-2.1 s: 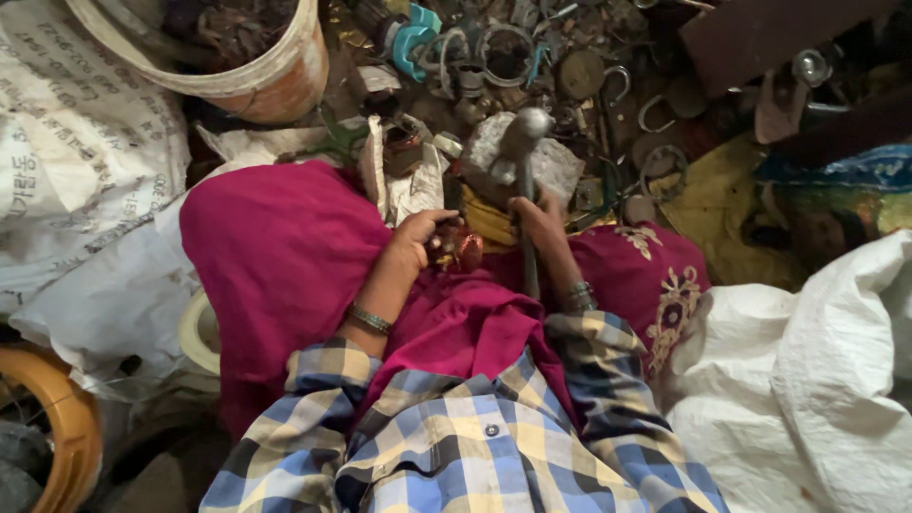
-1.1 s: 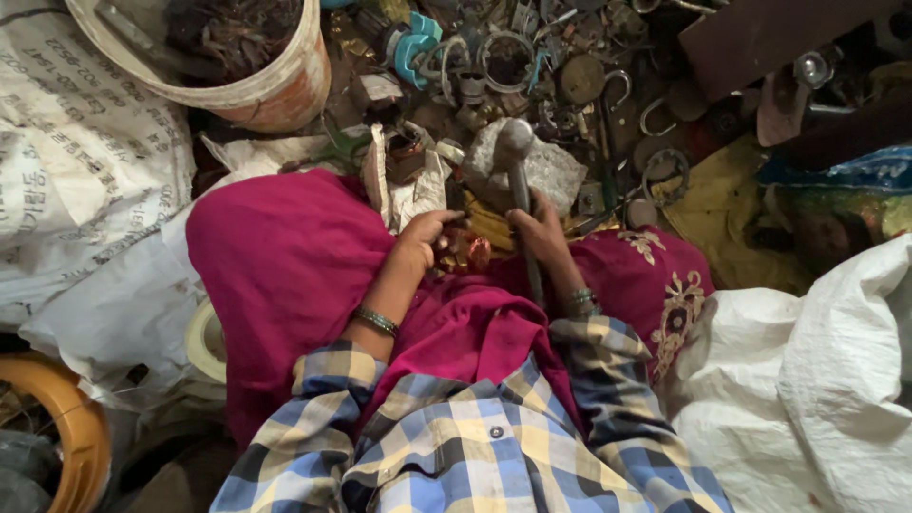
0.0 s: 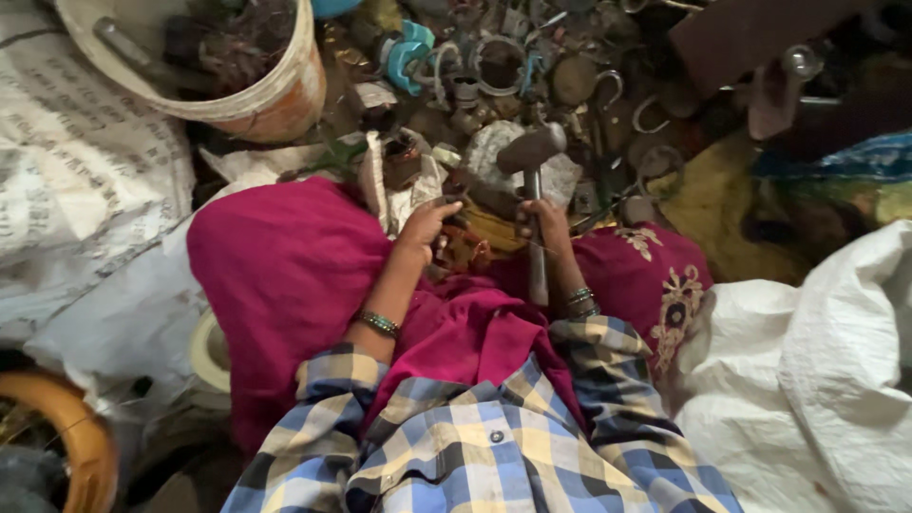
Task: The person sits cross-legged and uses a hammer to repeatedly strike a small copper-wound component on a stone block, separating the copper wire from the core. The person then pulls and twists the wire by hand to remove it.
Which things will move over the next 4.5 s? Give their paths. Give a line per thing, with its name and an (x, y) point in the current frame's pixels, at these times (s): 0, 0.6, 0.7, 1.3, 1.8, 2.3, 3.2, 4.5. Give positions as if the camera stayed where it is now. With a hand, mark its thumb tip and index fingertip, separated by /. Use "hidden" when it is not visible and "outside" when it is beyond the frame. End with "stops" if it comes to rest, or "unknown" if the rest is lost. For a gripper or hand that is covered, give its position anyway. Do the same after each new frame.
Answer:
copper wire coil with dark core: (465, 252) (472, 279) (475, 289) (519, 310) stops
left hand: (456, 205)/(461, 205) (482, 226)/(491, 228) (492, 239)/(500, 240) (552, 263)/(558, 266) (530, 248)/(539, 255) stops
right hand: (529, 204)/(523, 202) (574, 184)/(559, 188) (595, 181)/(577, 169) (618, 180)/(612, 178) (590, 185)/(585, 178) (591, 183)/(586, 180) (606, 175)/(591, 167) (579, 188)/(570, 186)

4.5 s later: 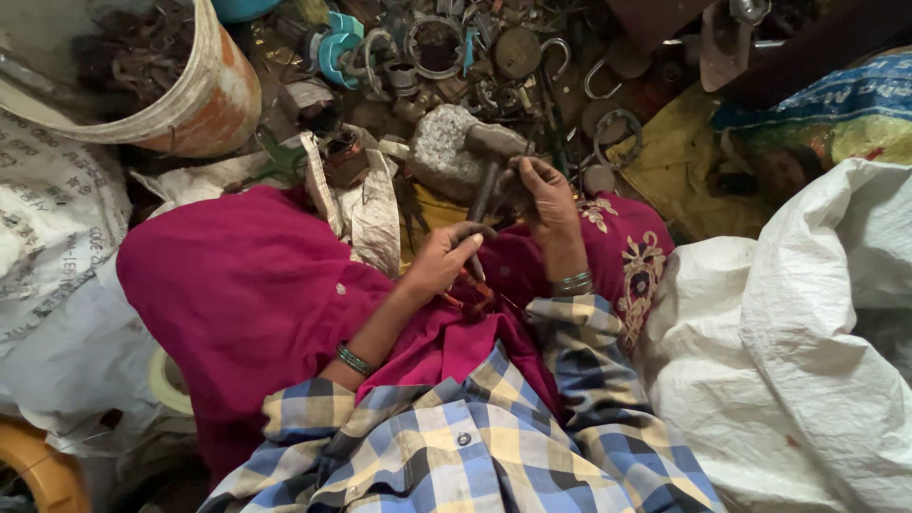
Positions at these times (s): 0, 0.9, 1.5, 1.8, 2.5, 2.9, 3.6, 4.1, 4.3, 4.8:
copper wire coil with dark core: (472, 294) (480, 297) (471, 300) (465, 294) (441, 216) (426, 221) (419, 211) (425, 205) stops
left hand: (479, 239)/(493, 239) (490, 249)/(502, 243) (481, 247)/(494, 246) (473, 234)/(487, 233) (445, 208)/(449, 176) (434, 192)/(429, 183) (432, 178)/(419, 171) (432, 176)/(424, 173) stops
right hand: (525, 163)/(517, 162) (551, 156)/(545, 155) (564, 152)/(560, 146) (554, 154)/(550, 154) (463, 192)/(461, 181) (467, 184)/(464, 176) (501, 175)/(482, 189) (479, 199)/(487, 180) (462, 207)/(471, 184) (467, 208)/(475, 180)

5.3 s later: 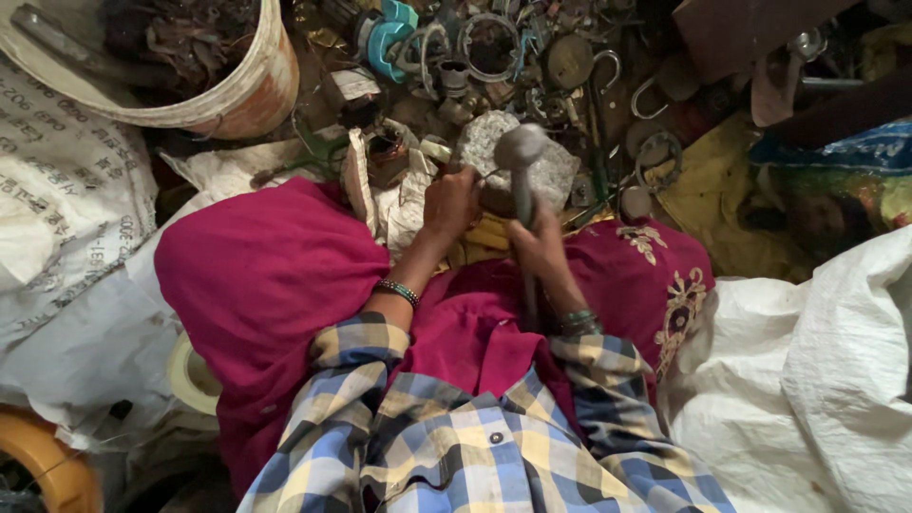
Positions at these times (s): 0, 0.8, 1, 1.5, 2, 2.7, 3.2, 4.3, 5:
metal hammer: (522, 192) (529, 196) (509, 195) (511, 195) (518, 193) (535, 207) (545, 198) stops
copper wire coil with dark core: (473, 211) (467, 210) hidden hidden hidden (479, 224) (511, 262) (538, 300) (526, 297)
left hand: (480, 184)/(472, 182) (476, 180)/(468, 180) (470, 183)/(468, 177) (472, 185)/(465, 186) (470, 184)/(462, 184) (490, 178)/(479, 167) (532, 230)/(524, 206) (553, 252)/(563, 247) (540, 245)/(546, 234)
right hand: (510, 222)/(519, 191) (517, 226)/(525, 196) (504, 221)/(512, 189) (503, 220)/(509, 191) (510, 216)/(514, 192) (531, 209)/(538, 228) (604, 177)/(595, 169) (631, 173)/(597, 168) (571, 186)/(563, 184)

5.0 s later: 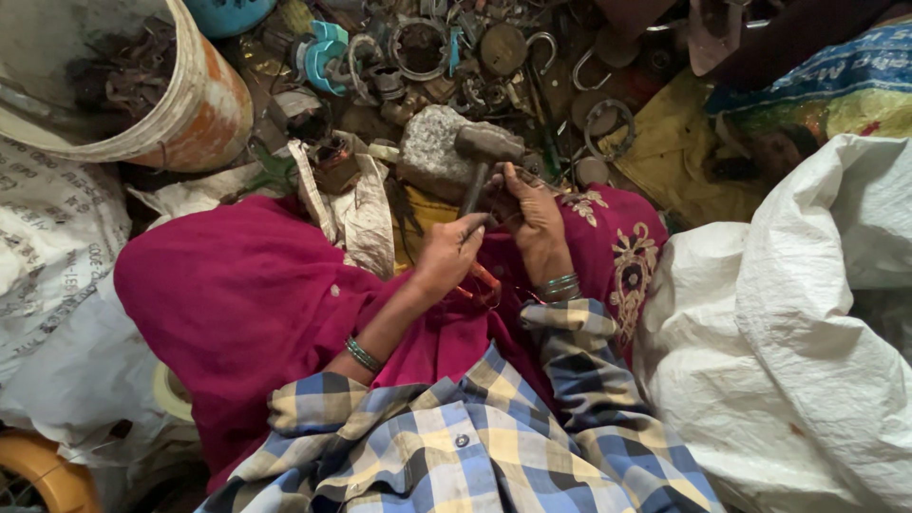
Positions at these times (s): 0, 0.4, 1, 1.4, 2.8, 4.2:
copper wire coil with dark core: (480, 282) (467, 262) (477, 263) (483, 268) (494, 279) (501, 292)
left hand: (481, 227)/(487, 217) (470, 223)/(474, 223) (467, 211)/(468, 226) (474, 219)/(472, 235) (499, 236)/(497, 250) (515, 257)/(500, 259)
right hand: (509, 167)/(502, 167) (516, 162)/(514, 155) (483, 174)/(472, 175) (493, 165)/(480, 170) (536, 153)/(528, 153) (543, 159)/(535, 154)

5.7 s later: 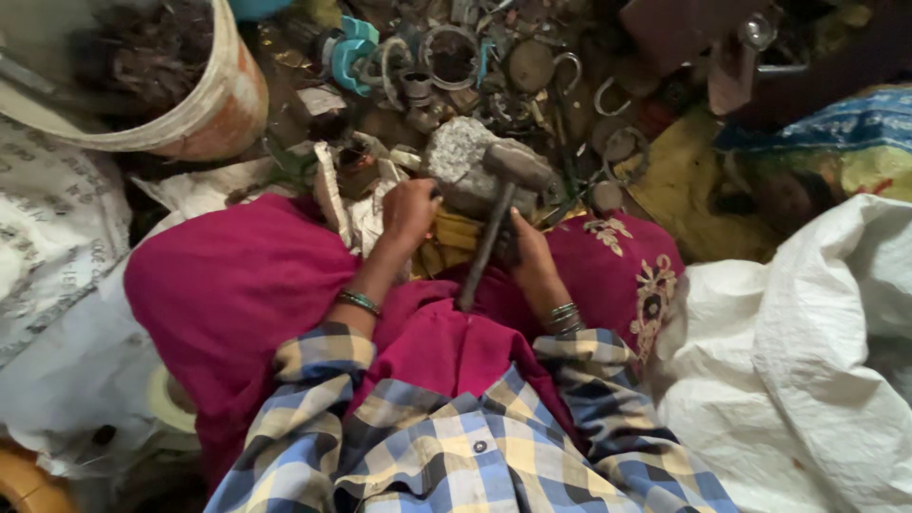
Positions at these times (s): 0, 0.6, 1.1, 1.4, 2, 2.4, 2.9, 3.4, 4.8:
metal hammer: (503, 205) (518, 199) (477, 192) (496, 185) (501, 187) (482, 194) (483, 196) (489, 194) (507, 201)
copper wire coil with dark core: (430, 225) (434, 212) (438, 208) (441, 206) (443, 203) (434, 213) (425, 223) (419, 221) (436, 226)
left hand: (441, 199)/(435, 197) (439, 192)/(433, 193) (431, 188)/(434, 192) (431, 189)/(433, 193) (440, 191)/(434, 193) (417, 189)/(419, 191) (433, 203)/(414, 202) (423, 197)/(412, 191) (447, 192)/(440, 182)
right hand: (515, 209)/(494, 217) (503, 216)/(506, 217) (476, 226)/(487, 191) (488, 219)/(502, 186) (489, 225)/(501, 189) (480, 229)/(486, 194) (479, 229)/(485, 196) (481, 227)/(488, 194) (503, 215)/(513, 211)

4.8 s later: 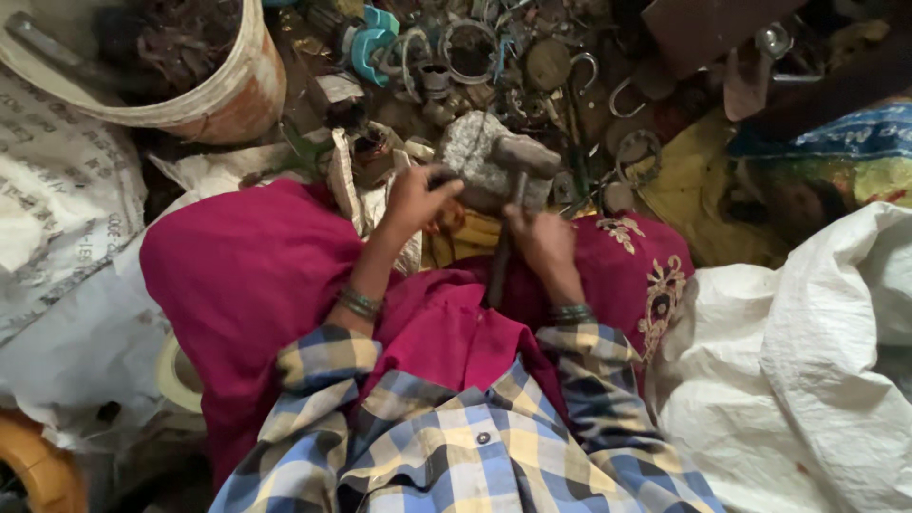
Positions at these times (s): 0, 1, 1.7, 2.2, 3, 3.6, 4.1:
copper wire coil with dark core: (447, 217) (517, 276) (525, 275) (537, 281) (519, 272) (479, 232) (464, 221)
left hand: (460, 183)/(453, 173) (542, 244)/(528, 240) (514, 229)/(515, 238) (544, 233)/(543, 250) (526, 231)/(515, 245) (490, 207)/(478, 208) (460, 178)/(468, 170)
right hand: (512, 209)/(522, 206) (605, 174)/(595, 172) (599, 175)/(590, 170) (610, 173)/(598, 164) (533, 189)/(524, 189) (529, 184)/(517, 193) (481, 210)/(471, 214)

